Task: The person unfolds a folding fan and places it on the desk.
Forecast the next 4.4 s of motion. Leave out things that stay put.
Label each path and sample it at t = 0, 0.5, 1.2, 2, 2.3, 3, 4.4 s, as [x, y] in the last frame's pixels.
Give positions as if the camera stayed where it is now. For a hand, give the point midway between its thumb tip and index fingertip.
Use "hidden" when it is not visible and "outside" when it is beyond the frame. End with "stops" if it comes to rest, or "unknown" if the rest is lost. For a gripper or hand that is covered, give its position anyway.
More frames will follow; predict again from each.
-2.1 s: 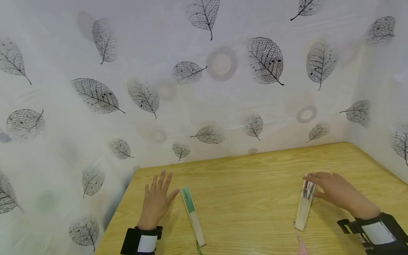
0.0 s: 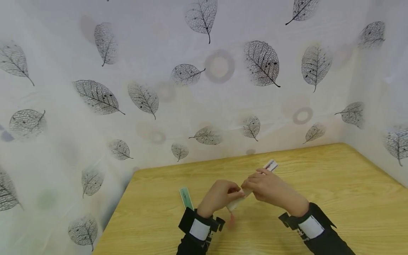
white folding fan with red blossoms and pink tassel: [252, 186] [242, 164] [249, 176] [248, 176] [248, 176] [247, 176] [244, 172]
left hand: [243, 195] [240, 179] [251, 190] [249, 190] stops

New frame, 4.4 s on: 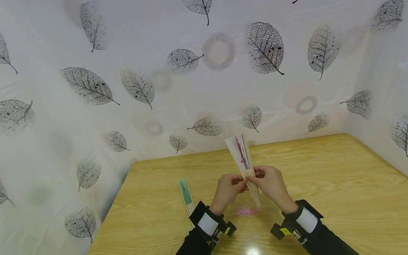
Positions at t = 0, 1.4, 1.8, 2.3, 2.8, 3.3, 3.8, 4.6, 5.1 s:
white folding fan with red blossoms and pink tassel: [245, 166] [246, 163] [246, 161] [246, 160] [246, 160] [247, 157] [247, 156] [247, 153] [247, 153]
left hand: [248, 181] [247, 180] [247, 179] [246, 180] [246, 180] [244, 179] [244, 179] [242, 176] [242, 176]
right hand: [249, 174] [251, 172] [252, 171] [253, 170] [254, 169] [256, 168] [257, 167] [259, 164] [261, 165]

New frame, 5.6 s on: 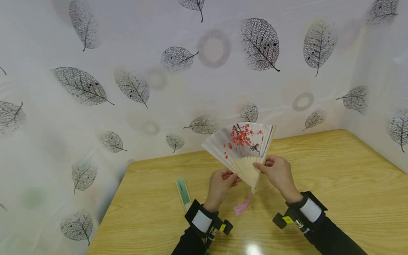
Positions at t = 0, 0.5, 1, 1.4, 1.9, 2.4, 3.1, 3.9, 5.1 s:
white folding fan with red blossoms and pink tassel: [244, 150] [244, 150] [244, 150] [244, 150] [244, 149] [243, 148] [242, 146] [241, 144] [240, 142]
left hand: [238, 174] [237, 174] [237, 174] [238, 174] [237, 173] [235, 171] [233, 170] [231, 169] [229, 168]

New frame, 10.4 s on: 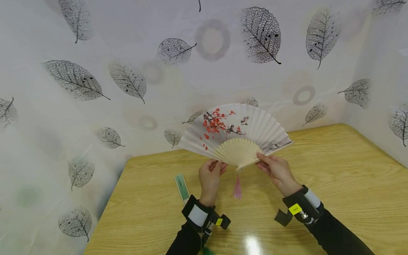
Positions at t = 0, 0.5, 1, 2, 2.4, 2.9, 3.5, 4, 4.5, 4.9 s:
white folding fan with red blossoms and pink tassel: [237, 134] [236, 133] [236, 133] [234, 132] [234, 132] [234, 132] [231, 130] [233, 131] [252, 147] [273, 158]
left hand: [222, 159] [221, 159] [221, 159] [219, 158] [219, 158] [218, 157] [216, 156] [217, 156] [235, 168] [255, 173]
right hand: [259, 155] [258, 156] [258, 157] [257, 156] [257, 156] [257, 156] [255, 156] [258, 156] [275, 162] [296, 166]

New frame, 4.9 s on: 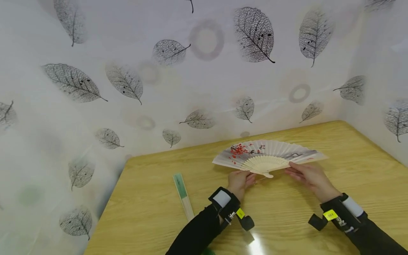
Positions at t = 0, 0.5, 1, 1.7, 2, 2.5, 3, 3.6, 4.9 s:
white folding fan with red blossoms and pink tassel: [268, 156] [280, 153] [281, 155] [277, 154] stops
green folding fan with green tassel: [186, 200] [186, 200] [186, 200] [186, 200] [186, 200] [173, 200] [184, 186] [206, 159] [224, 159]
left hand: [251, 171] [264, 169] [265, 169] [213, 153] [166, 153] [157, 154] [172, 158] [216, 163] [228, 168]
right hand: [290, 164] [304, 162] [306, 163] [262, 165] [205, 190] [186, 214] [196, 195] [222, 175] [232, 169]

